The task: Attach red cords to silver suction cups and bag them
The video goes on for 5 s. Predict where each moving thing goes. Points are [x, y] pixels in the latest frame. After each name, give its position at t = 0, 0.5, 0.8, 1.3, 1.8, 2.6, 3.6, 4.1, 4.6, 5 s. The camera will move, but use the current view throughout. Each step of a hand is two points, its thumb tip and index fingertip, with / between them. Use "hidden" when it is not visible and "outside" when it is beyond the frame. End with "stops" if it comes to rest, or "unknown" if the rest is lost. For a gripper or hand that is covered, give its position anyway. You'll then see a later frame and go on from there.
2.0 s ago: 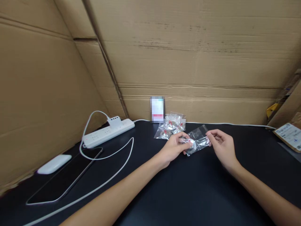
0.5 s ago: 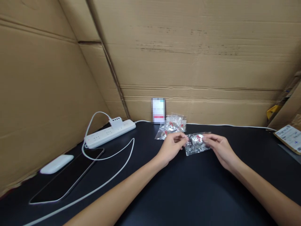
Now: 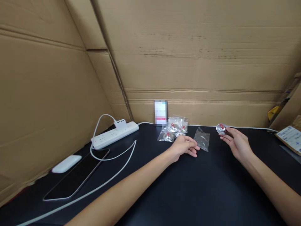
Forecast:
silver suction cup: hidden hidden hidden [193, 148] [190, 149] [194, 153] [186, 149] [190, 151] hidden hidden
silver suction cup: [221, 129] [213, 133] [203, 146] [201, 148] [200, 151] hidden [198, 150] [200, 150] [200, 153] [200, 150]
red cord loop: hidden hidden hidden [189, 145] [191, 147] [195, 149] [194, 159] [192, 162] stops
red cord loop: [222, 128] [214, 133] [200, 148] [201, 147] [200, 152] hidden hidden [201, 151] [201, 149] [201, 147]
left hand: [200, 144]/[198, 145] [210, 140]/[206, 139] [207, 156]/[201, 145] [194, 146]/[197, 147] [189, 145]/[191, 147] [194, 150]/[197, 152] [184, 147]/[184, 146] [187, 149]/[187, 149] [199, 157]/[202, 150] [199, 158]/[202, 154]
right hand: [225, 128]/[226, 128] [217, 131]/[218, 132] [203, 141]/[207, 143] [201, 143]/[204, 146] [203, 146]/[202, 145] [198, 153]/[197, 156] [200, 160]/[202, 162] [203, 151]/[199, 151] [203, 151]/[202, 154] [202, 149]/[202, 151]

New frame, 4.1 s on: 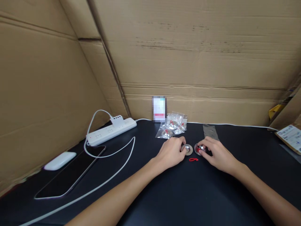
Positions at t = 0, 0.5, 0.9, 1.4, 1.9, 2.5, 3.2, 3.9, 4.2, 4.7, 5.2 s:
silver suction cup: [188, 149] hidden hidden hidden [188, 150] [184, 144] [187, 147] stops
red cord loop: [199, 149] [200, 147] [200, 145] [202, 143] [189, 156] [188, 153] [190, 157] stops
left hand: [186, 147]/[185, 147] [198, 156]/[201, 149] [198, 156]/[201, 153] [197, 158]/[201, 150] [185, 148]/[189, 148] [182, 141]/[183, 142] [183, 144]/[185, 145] stops
right hand: [202, 149]/[197, 149] [201, 149]/[201, 153] [201, 148]/[200, 150] [204, 146]/[204, 145] [199, 160]/[196, 162] [195, 152]/[190, 151] [195, 155]/[188, 156] [194, 156]/[190, 158] stops

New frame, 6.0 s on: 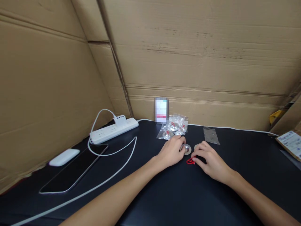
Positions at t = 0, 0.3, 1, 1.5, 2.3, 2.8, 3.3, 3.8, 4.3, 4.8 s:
silver suction cup: [187, 149] [187, 149] [187, 150] [188, 149] [194, 148] [195, 149] [196, 149] [195, 150] [194, 148] [197, 149]
red cord loop: [190, 160] [190, 160] [195, 148] [196, 151] [201, 149] [200, 148] [201, 149] [200, 150] [197, 150] [193, 147]
left hand: [184, 146]/[185, 146] [184, 146]/[185, 146] [184, 146]/[186, 146] [186, 146]/[186, 146] [195, 146]/[196, 149] [197, 144]/[198, 149] [197, 148]/[198, 147] [198, 150]/[194, 147] [196, 148]/[191, 147] [191, 146]/[190, 146]
right hand: [194, 158]/[191, 161] [194, 158]/[192, 161] [199, 149]/[196, 149] [196, 151]/[192, 151] [199, 149]/[197, 152] [199, 149]/[197, 152] [200, 149]/[197, 152] [198, 150]/[195, 153] [195, 155]/[194, 142] [197, 155]/[195, 141]

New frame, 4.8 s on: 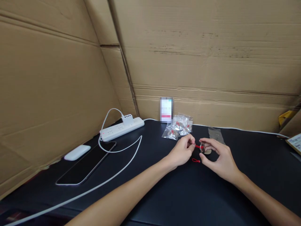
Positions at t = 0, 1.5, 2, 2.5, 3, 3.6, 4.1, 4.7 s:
silver suction cup: [202, 148] [192, 149] [191, 149] [191, 149] hidden hidden hidden hidden
silver suction cup: [207, 151] [203, 146] [191, 137] [193, 140] [199, 142] [202, 146] stops
red cord loop: [196, 161] [196, 161] [195, 159] [197, 153] [202, 148] [208, 148] [203, 148] [205, 149]
red cord loop: [198, 146] hidden [190, 148] hidden hidden hidden hidden hidden
left hand: [196, 145]/[195, 145] [198, 141]/[198, 141] [191, 135]/[191, 139] [192, 140]/[194, 143] [199, 145]/[200, 146] [204, 152]/[204, 150] [204, 150]/[203, 149] [201, 150]/[200, 151]
right hand: [203, 154]/[200, 140] [207, 143]/[209, 145] [196, 160]/[194, 160] [201, 153]/[200, 156] [204, 149]/[200, 149] [206, 147]/[204, 150] [206, 150]/[202, 152] [203, 154]/[203, 139]

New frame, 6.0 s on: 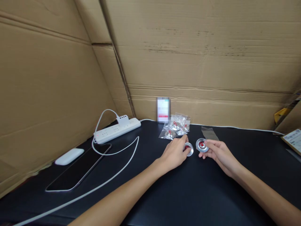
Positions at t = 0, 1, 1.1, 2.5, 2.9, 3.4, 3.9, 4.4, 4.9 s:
silver suction cup: [189, 149] [195, 146] [195, 146] [197, 143] [199, 143] [199, 146] [194, 162] [193, 173] [196, 155]
silver suction cup: [202, 146] [196, 145] [196, 146] [198, 143] [200, 143] [201, 146] [195, 163] [194, 174] [198, 157]
red cord loop: [202, 145] [202, 140] [202, 140] [201, 141] [203, 143] [204, 145] [197, 167] [195, 177] [199, 160]
red cord loop: [189, 149] hidden hidden hidden hidden hidden [191, 157] [194, 168] hidden
left hand: [190, 148]/[189, 146] [197, 139]/[199, 145] [199, 142]/[199, 145] [199, 141]/[196, 135] [201, 140]/[203, 140] [200, 144]/[203, 139] [191, 167]/[204, 149] [190, 178]/[204, 161] [192, 156]/[206, 146]
right hand: [204, 140]/[200, 146] [200, 151]/[195, 141] [200, 151]/[194, 142] [202, 148]/[198, 147] [204, 142]/[204, 142] [204, 145]/[205, 143] [201, 164]/[193, 147] [199, 176]/[194, 173] [199, 160]/[201, 160]

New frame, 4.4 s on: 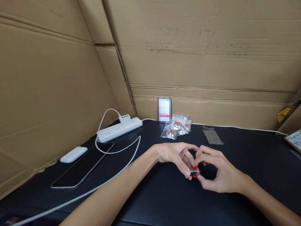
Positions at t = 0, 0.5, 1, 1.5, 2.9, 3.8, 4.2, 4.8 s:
clear plastic bag: [212, 136] [212, 136] [212, 136] [213, 138] [203, 144] [203, 138] [201, 145] [207, 146]
silver suction cup: [194, 172] [197, 155] hidden hidden hidden hidden hidden hidden
silver suction cup: [195, 173] [198, 156] [211, 134] [217, 130] [204, 144] [198, 142] [202, 148] [206, 149]
red cord loop: [196, 176] [200, 160] [213, 136] [219, 131] [205, 146] [198, 142] [205, 149] [208, 148]
left hand: [190, 177]/[205, 161] [193, 155]/[207, 146] [203, 139]/[201, 144] [208, 134]/[209, 132] [206, 142]/[209, 138] [197, 135]/[199, 131] [204, 140]/[204, 141] [201, 135]/[201, 132]
right hand: [200, 175]/[195, 172] [200, 160]/[202, 160] [214, 137]/[215, 139] [220, 133]/[222, 134] [207, 145]/[206, 144] [208, 144]/[206, 142] [212, 141]/[214, 135] [212, 139]/[209, 133]

